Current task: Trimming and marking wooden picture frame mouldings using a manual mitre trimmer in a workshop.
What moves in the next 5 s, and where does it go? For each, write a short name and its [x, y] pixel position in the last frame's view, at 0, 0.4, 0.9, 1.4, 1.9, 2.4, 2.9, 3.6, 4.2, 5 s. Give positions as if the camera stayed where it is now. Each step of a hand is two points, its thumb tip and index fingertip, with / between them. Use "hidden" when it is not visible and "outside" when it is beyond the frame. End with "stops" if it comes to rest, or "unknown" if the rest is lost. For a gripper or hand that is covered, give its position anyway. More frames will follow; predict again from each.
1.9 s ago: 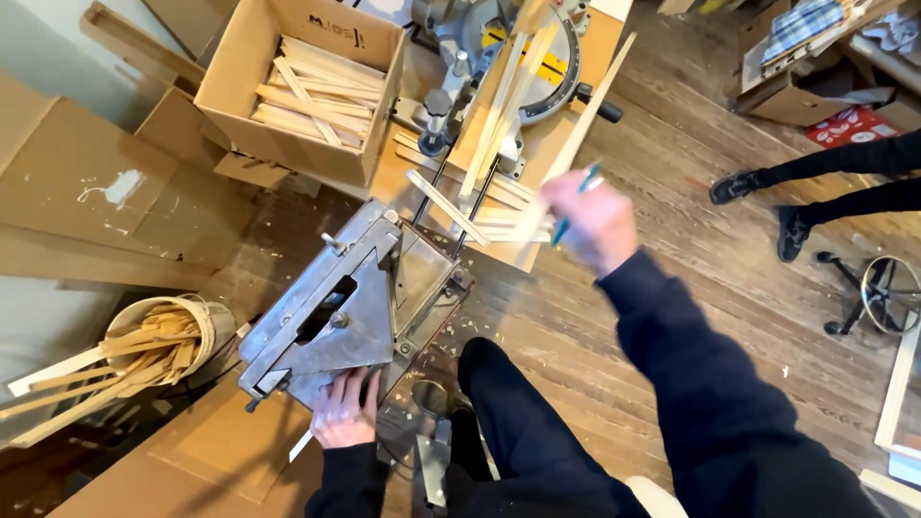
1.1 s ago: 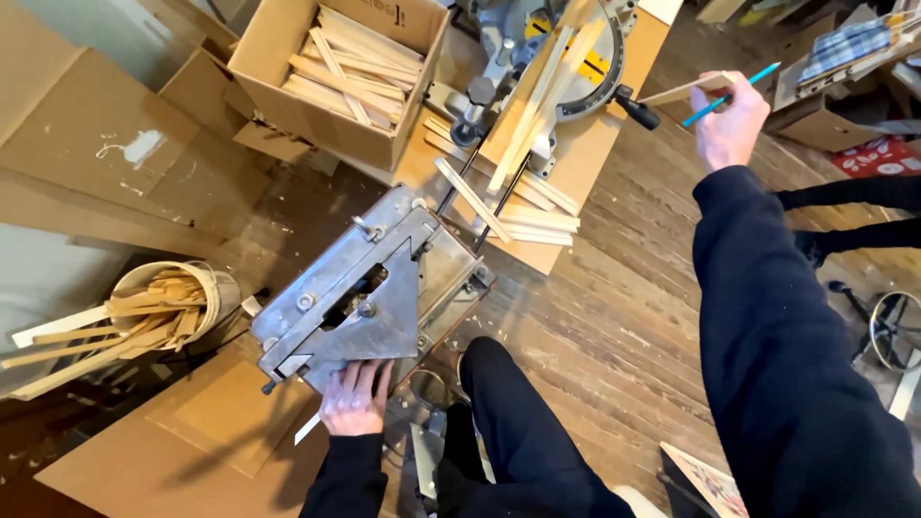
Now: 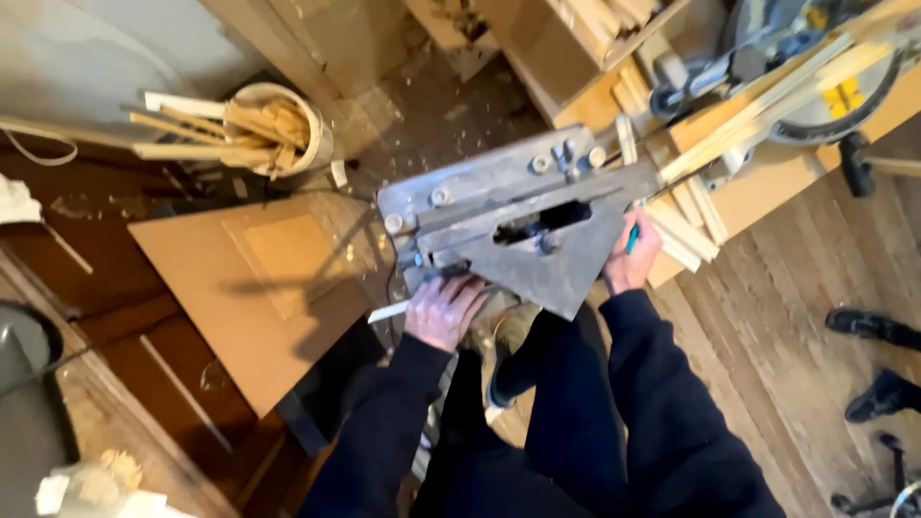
right hand: [625, 217]/[623, 219] [609, 224]/[613, 212] [621, 216]/[613, 224] [622, 212]/[614, 222] [625, 214]/[616, 220] [622, 207]/[614, 202] [611, 226]/[619, 219] stops

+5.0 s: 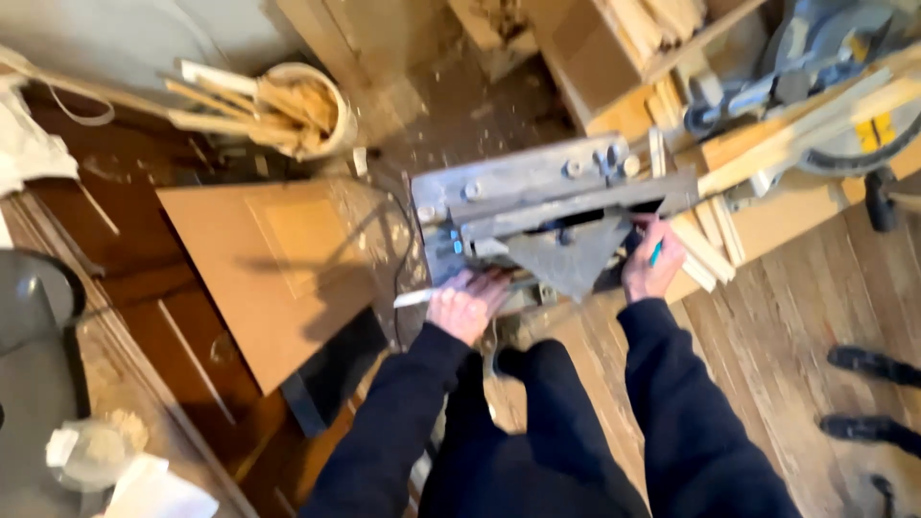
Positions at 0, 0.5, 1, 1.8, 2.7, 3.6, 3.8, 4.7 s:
teal pencil: [656, 253] [655, 235] [652, 228] [713, 385] outside outside outside outside
short wooden moulding piece: [446, 291] [437, 288] [441, 341] [575, 421] [876, 334] outside [893, 228] [841, 242]
short wooden moulding piece: [658, 158] [658, 158] [658, 158] [658, 158] [557, 319] [638, 101] [626, 95] [596, 137]
left hand: [501, 285]/[503, 271] [490, 295]/[487, 270] [471, 359]/[484, 345] [608, 410]/[617, 398] [726, 380]/[733, 337] [888, 307]/outside [820, 265]/[858, 201] [772, 281]/[766, 223]
right hand: [658, 214]/[640, 215] [658, 210]/[645, 210] [658, 206]/[651, 210] [670, 376]/[677, 368] outside outside outside outside

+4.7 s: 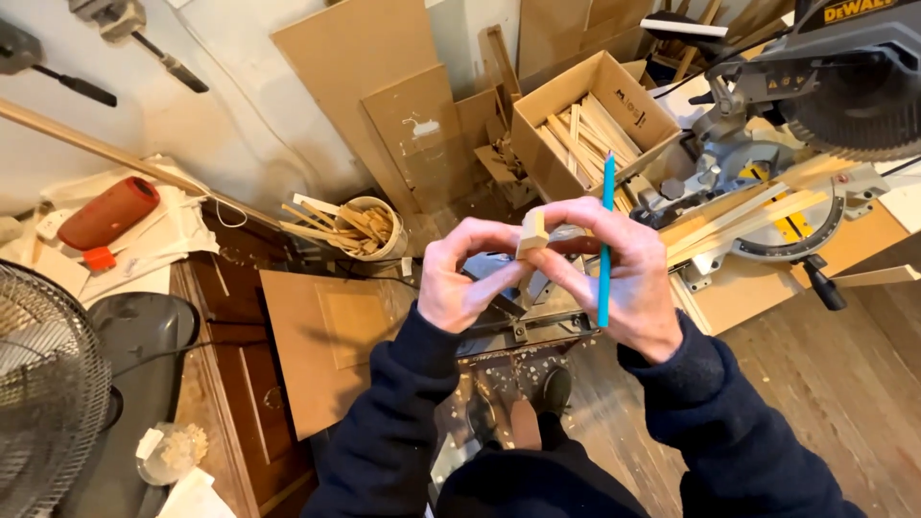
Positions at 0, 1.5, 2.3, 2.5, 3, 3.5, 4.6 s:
teal pencil: [606, 240] [767, 341] [787, 434] [784, 438] [781, 442] [809, 457] outside
short wooden moulding piece: [530, 237] [732, 278] [646, 354] [644, 338] [632, 323] [647, 323] [647, 323]
short wooden moulding piece: [538, 230] [619, 318] [723, 448] [725, 451] [725, 457] [745, 463] [859, 417]
long wooden moulding strip: [878, 276] [878, 276] [878, 276] [878, 276] [878, 276] [878, 276] outside
left hand: [525, 269]/[515, 236] [695, 293]/[680, 268] [629, 347]/[611, 343] [627, 334]/[602, 329] [616, 321]/[592, 314] [630, 326]/[601, 314] outside
right hand: [537, 255]/[538, 213] [715, 331]/[713, 304] [756, 427]/[756, 420] [750, 429]/[753, 426] [749, 433]/[753, 432] [783, 443]/[782, 430] outside

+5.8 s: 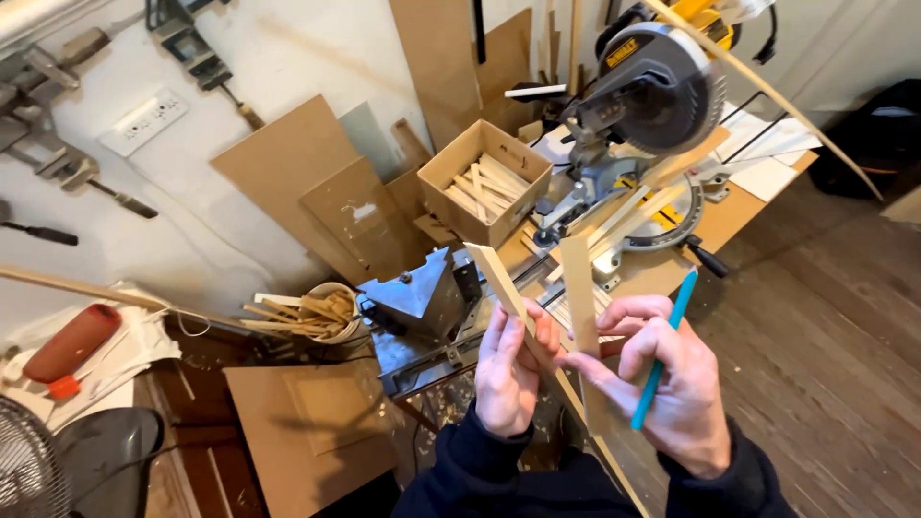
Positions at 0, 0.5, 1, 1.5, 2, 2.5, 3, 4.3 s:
teal pencil: [663, 350] [584, 408] [585, 414] [590, 442] [570, 458] [566, 460] stops
short wooden moulding piece: [583, 328] [507, 366] [498, 383] [497, 419] [479, 449] [473, 453] stops
long wooden moulding strip: [554, 367] [497, 346] [485, 370] [479, 401] [459, 428] [458, 436] [455, 437] [449, 441]
left hand: [513, 320]/[533, 314] [491, 359]/[513, 351] [472, 379]/[500, 371] [447, 404]/[475, 387] [435, 435]/[467, 418] [436, 447]/[466, 424] [431, 444]/[465, 423] [439, 447]/[463, 423]
right hand: [573, 365]/[625, 364] [512, 390]/[534, 381] [503, 404]/[537, 391] [500, 434]/[536, 422] [482, 461]/[509, 436] [477, 464]/[507, 434] [471, 463]/[504, 432] [463, 471]/[501, 437]

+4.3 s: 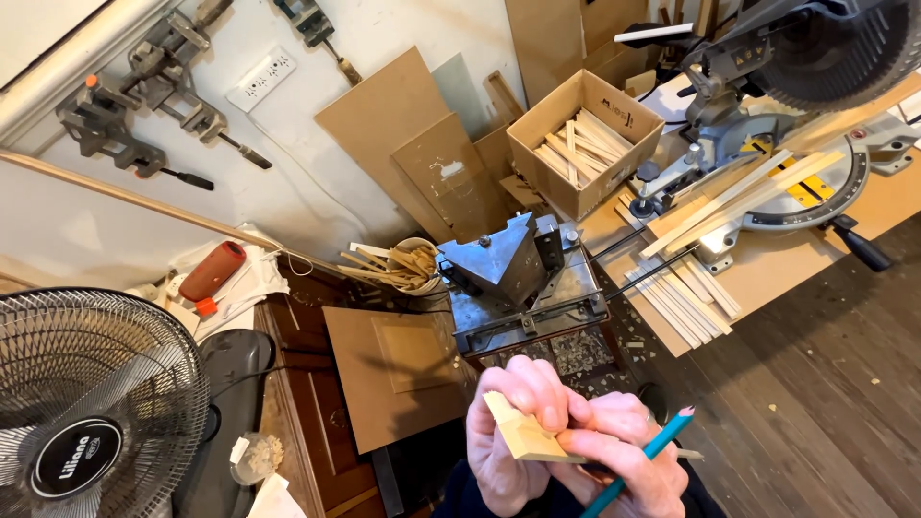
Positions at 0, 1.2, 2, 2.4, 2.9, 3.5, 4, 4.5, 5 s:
teal pencil: [638, 463] [645, 461] [644, 455] [658, 460] [665, 450] [722, 444] [722, 445] [741, 461] [637, 399]
short wooden moulding piece: [534, 443] [533, 448] [549, 449] [551, 445] [564, 427] [628, 395] [619, 414] [604, 435] [482, 365]
long wooden moulding strip: [515, 417] [517, 421] [535, 415] [538, 409] [547, 393] [609, 374] [601, 385] [595, 400] [589, 375]
left hand: [507, 430]/[533, 409] [552, 473]/[528, 384] [545, 466]/[523, 396] [553, 468]/[531, 391] [543, 435]/[541, 380] [617, 386]/[622, 353] [634, 412]/[607, 361] [609, 458]/[606, 374] [416, 363]/[422, 287]
right hand: [528, 453]/[572, 429] [533, 463]/[579, 432] [529, 461]/[546, 422] [549, 452]/[551, 423] [535, 429]/[565, 405] [601, 386]/[625, 373] [578, 427]/[631, 383] [588, 486]/[638, 423] [563, 428]/[574, 375]

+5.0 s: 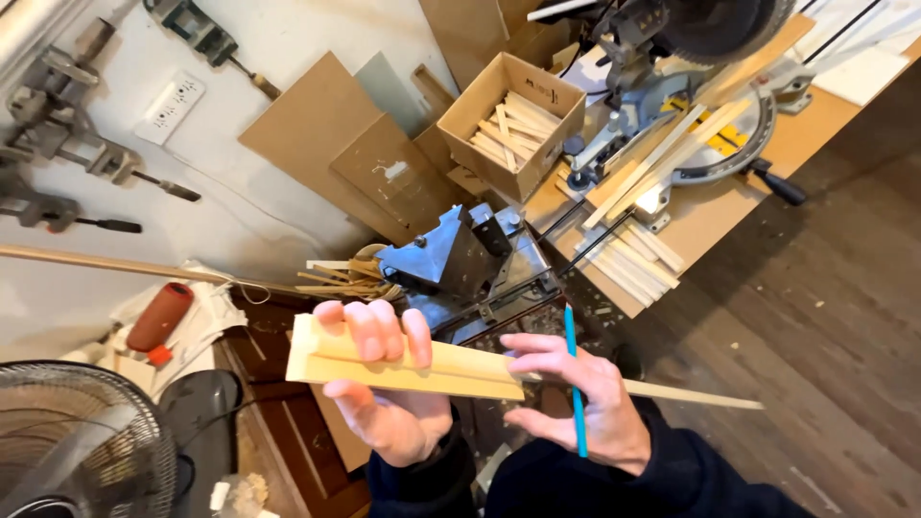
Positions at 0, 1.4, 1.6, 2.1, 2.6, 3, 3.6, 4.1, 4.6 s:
teal pencil: [576, 380] [590, 410] [577, 397] [569, 400] [620, 412] [729, 392] [821, 326] [813, 318] [699, 323]
short wooden moulding piece: [406, 377] [357, 327] [360, 323] [365, 321] [367, 338] [425, 285] [571, 274] [574, 248] [568, 230]
long wooden moulding strip: [511, 368] [542, 342] [553, 341] [551, 348] [570, 347] [604, 350] [695, 231] [667, 244] [594, 340]
left hand: [332, 388]/[337, 309] [458, 343]/[449, 302] [460, 342]/[449, 301] [457, 342]/[453, 304] [455, 350]/[450, 309] [514, 315]/[511, 286] [599, 289]/[591, 280] [605, 282]/[582, 278] [465, 377]/[463, 351]
right hand: [511, 421]/[513, 367] [563, 393]/[548, 362] [551, 377]/[546, 363] [539, 386]/[537, 364] [585, 404]/[573, 381] [690, 397]/[680, 361] [777, 326]/[786, 309] [775, 324]/[778, 305] [675, 344]/[656, 322]

